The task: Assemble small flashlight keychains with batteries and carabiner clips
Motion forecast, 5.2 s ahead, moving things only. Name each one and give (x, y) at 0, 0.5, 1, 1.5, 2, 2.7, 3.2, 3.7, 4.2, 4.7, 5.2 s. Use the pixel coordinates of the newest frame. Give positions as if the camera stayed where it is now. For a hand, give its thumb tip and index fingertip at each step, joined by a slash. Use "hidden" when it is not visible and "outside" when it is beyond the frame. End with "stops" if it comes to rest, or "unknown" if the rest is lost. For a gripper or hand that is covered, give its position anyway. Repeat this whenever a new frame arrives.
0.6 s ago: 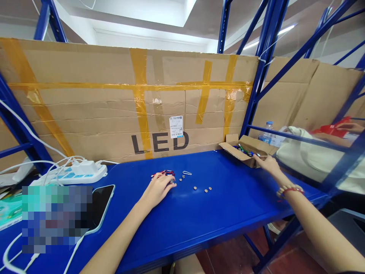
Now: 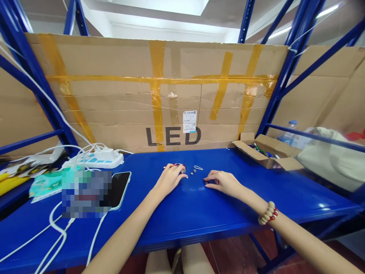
silver button battery: hidden hidden hidden hidden hidden (204, 182) (187, 173) (185, 163) hidden hidden hidden
left hand: (187, 174)/(185, 173) (175, 164)/(177, 163) (182, 169)/(180, 169) (180, 169)/(180, 167) (181, 168)/(182, 166) (181, 167)/(178, 166) (183, 168)/(183, 170) (183, 169)/(184, 167) (186, 174)/(186, 173) (187, 171)/(185, 169) (179, 164)/(179, 165)
right hand: (207, 185)/(204, 183) (195, 174)/(191, 173) (179, 163)/(179, 161) (178, 165)/(174, 160) (214, 186)/(214, 180) (206, 183)/(204, 183) (190, 175)/(187, 175) (186, 164)/(185, 166) (183, 169)/(184, 170) (218, 185)/(218, 180) (203, 174)/(201, 176)

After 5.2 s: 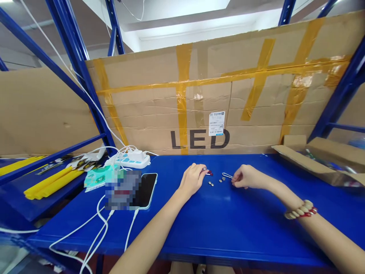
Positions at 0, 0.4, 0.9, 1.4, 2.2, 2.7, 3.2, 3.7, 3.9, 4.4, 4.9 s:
silver mini flashlight: (203, 171) (206, 170) (205, 171) (192, 167) (211, 177) (206, 173) stops
silver button battery: (233, 183) (210, 166) hidden hidden hidden hidden hidden hidden hidden hidden hidden
left hand: (206, 170)/(207, 171) (208, 171)/(209, 174) (206, 171)/(208, 173) (197, 162)/(200, 164) (213, 176)/(215, 177) (209, 173)/(210, 174) stops
right hand: (235, 184)/(233, 185) (212, 168)/(208, 166) (213, 169)/(209, 170) (222, 173)/(222, 174) (220, 171)/(221, 173) (226, 167)/(228, 168) (240, 162)/(247, 162) (225, 167)/(228, 167) (220, 170)/(221, 170) (221, 170)/(219, 170) (217, 172)/(214, 173)

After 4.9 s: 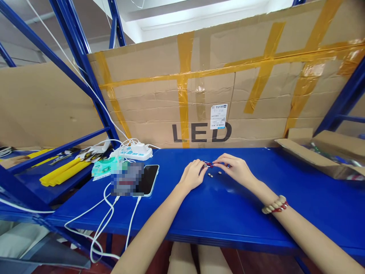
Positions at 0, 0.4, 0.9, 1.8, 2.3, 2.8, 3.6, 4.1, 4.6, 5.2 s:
silver carabiner clip: hidden hidden hidden hidden (226, 166) (208, 169) (208, 173) (209, 173) (214, 161) (211, 162)
silver mini flashlight: (204, 167) (208, 167) (214, 173) (211, 166) (196, 160) (200, 165) (202, 165) (203, 165) (204, 163) (207, 166)
left hand: (207, 167)/(207, 168) (209, 168)/(212, 166) (213, 173)/(216, 173) (210, 168)/(215, 166) (201, 158)/(201, 164) (206, 164)/(202, 167) (206, 164)/(204, 168) (208, 165)/(204, 170) (209, 164)/(207, 164) (212, 167)/(214, 170)
right hand: (215, 164)/(213, 164) (213, 164)/(212, 164) (216, 172)/(218, 173) (212, 166)/(216, 173) (230, 169)/(229, 169) (212, 172)/(209, 171) (209, 175)/(204, 171) (208, 174)/(208, 178) (214, 164)/(212, 166) (214, 165)/(209, 162)

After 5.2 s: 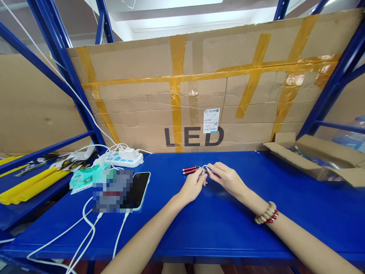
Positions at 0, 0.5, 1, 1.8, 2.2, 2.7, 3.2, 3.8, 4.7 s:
silver carabiner clip: (206, 168) (206, 168) (203, 176) (211, 176) hidden hidden hidden hidden (209, 170)
silver mini flashlight: (202, 174) (199, 171) (199, 175) (202, 168) (200, 169) (205, 170) (209, 172) (200, 168) (196, 169)
left hand: (207, 174)/(209, 177) (204, 172)/(204, 172) (204, 179)/(206, 169) (202, 172)/(204, 161) (202, 167)/(204, 166) (189, 161)/(193, 163) (191, 163)/(196, 165) (197, 166)/(200, 168) (191, 160)/(190, 174)
right hand: (209, 172)/(204, 169) (208, 172)/(203, 164) (202, 176)/(201, 184) (207, 168)/(201, 166) (206, 172)/(199, 171) (205, 171)/(199, 172) (205, 173)/(203, 176) (210, 166)/(206, 175) (210, 165)/(203, 163)

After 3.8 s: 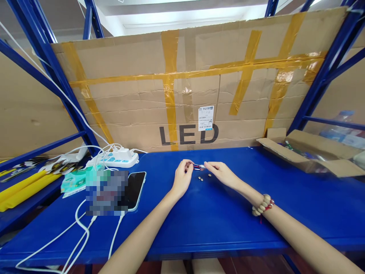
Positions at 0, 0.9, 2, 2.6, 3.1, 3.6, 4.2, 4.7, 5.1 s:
silver mini flashlight: (195, 165) (191, 167) (194, 168) (194, 171) (201, 174) (190, 167) (197, 174) (197, 173) (194, 177)
left hand: (192, 164)/(195, 166) (186, 158)/(185, 172) (198, 164)/(196, 176) (197, 168)/(195, 180) (204, 172)/(206, 178) (196, 166)/(197, 165) (201, 172)/(203, 171) (201, 169)/(205, 173) (196, 178)/(199, 178)
right hand: (204, 163)/(201, 172) (204, 162)/(198, 161) (200, 170)/(198, 171) (200, 176)/(198, 178) (205, 165)/(200, 162) (213, 164)/(213, 164) (201, 166)/(200, 168) (206, 161)/(205, 163) (214, 170)/(213, 171)

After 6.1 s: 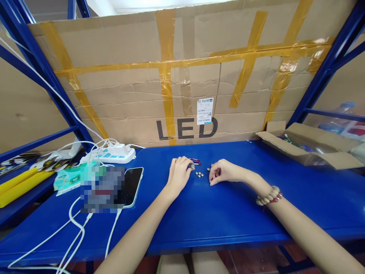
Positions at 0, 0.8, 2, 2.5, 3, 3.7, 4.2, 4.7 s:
small open cardboard box: (306, 146) (306, 146) (306, 146) (306, 143) (296, 157) (283, 163) stops
silver mini flashlight: (190, 166) (193, 166) (189, 158) (187, 159) (190, 161) (191, 163) stops
left hand: (192, 166)/(194, 167) (195, 167)/(196, 168) (190, 159)/(193, 157) (190, 159)/(190, 158) (193, 163)/(191, 160) (195, 165)/(194, 161) stops
right hand: (211, 186)/(210, 182) (206, 177)/(204, 174) (248, 133)/(245, 127) (300, 151)/(294, 151) (283, 165)/(279, 167) (283, 159)/(277, 156) (279, 164)/(268, 161) (266, 164)/(257, 160)

